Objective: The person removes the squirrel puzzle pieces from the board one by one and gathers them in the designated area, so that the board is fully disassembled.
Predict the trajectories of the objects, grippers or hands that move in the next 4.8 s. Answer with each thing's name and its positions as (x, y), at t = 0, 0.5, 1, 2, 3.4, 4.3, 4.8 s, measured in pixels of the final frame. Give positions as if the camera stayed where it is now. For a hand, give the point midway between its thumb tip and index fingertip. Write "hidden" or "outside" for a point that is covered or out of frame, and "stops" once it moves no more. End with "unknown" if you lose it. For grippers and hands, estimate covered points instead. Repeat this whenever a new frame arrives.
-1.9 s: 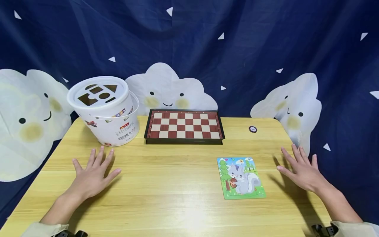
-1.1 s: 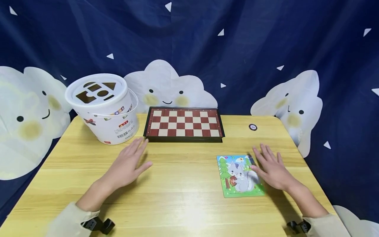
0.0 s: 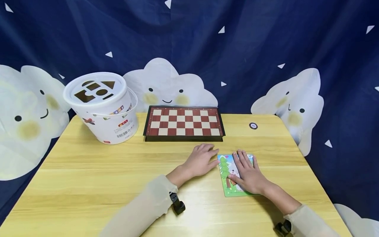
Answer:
green and blue treetop puzzle piece: (226, 163) (226, 163) (227, 162) (226, 163) (147, 154) (129, 157) (130, 157)
left hand: (219, 156) (223, 162) (223, 161) (224, 158) (147, 146) (124, 151) (127, 150)

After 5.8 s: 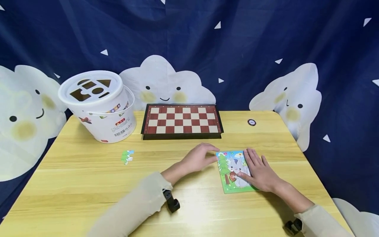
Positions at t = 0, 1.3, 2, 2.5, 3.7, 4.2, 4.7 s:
blue sky puzzle piece: (235, 158) (235, 157) (236, 156) (232, 151) (167, 147) (146, 149) (147, 152)
left hand: (219, 155) (230, 158) (231, 156) (224, 150) (157, 148) (137, 149) (137, 153)

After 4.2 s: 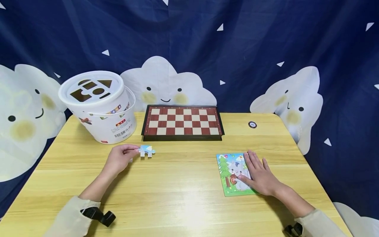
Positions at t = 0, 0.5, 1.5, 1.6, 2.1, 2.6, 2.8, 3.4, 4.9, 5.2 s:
left hand: (137, 150) (137, 154) (177, 147) (186, 147) (229, 154) (244, 162) stops
right hand: (241, 165) (242, 165) (243, 164) (244, 163) (249, 163) unknown

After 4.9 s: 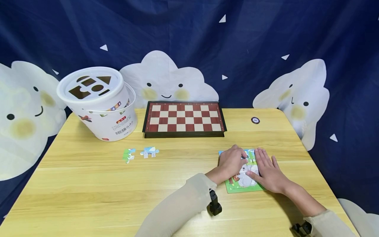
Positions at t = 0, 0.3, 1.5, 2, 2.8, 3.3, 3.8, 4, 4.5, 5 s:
green and blue puzzle piece with orange spot: (250, 157) (250, 157) (250, 155) (237, 150) (202, 150) (177, 145) (173, 148) stops
left hand: (248, 160) (248, 160) (247, 157) (233, 153) (198, 155) (172, 149) (167, 152) (167, 153) (179, 150) (214, 154)

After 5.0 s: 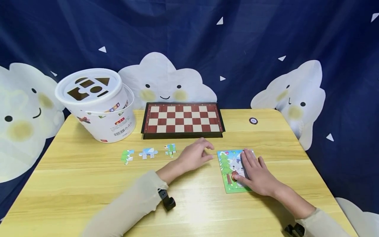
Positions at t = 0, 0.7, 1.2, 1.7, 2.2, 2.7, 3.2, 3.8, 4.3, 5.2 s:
green, white and brown puzzle piece: (227, 169) (227, 169) (227, 169) (230, 168) (229, 167) (230, 167) (229, 168) (230, 167) (220, 163) (181, 160)
left hand: (213, 154) (229, 165) (228, 169) (227, 169) (226, 168) (227, 168) (226, 167) (227, 162) (215, 158) (175, 157)

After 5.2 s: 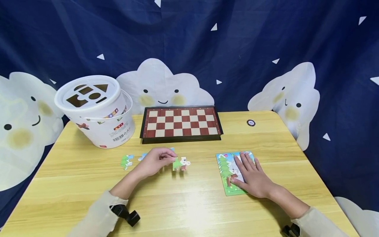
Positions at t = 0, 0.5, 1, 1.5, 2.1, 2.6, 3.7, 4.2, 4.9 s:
green, white and brown puzzle piece: (180, 163) (153, 170) (130, 175) (123, 177) stops
left hand: (174, 160) (146, 167) (123, 171) (117, 173) (118, 172) (139, 173) (214, 158) (233, 167) (234, 168)
right hand: (233, 169) (233, 169) (233, 169) (233, 169) (233, 169) (233, 169) (241, 168) stops

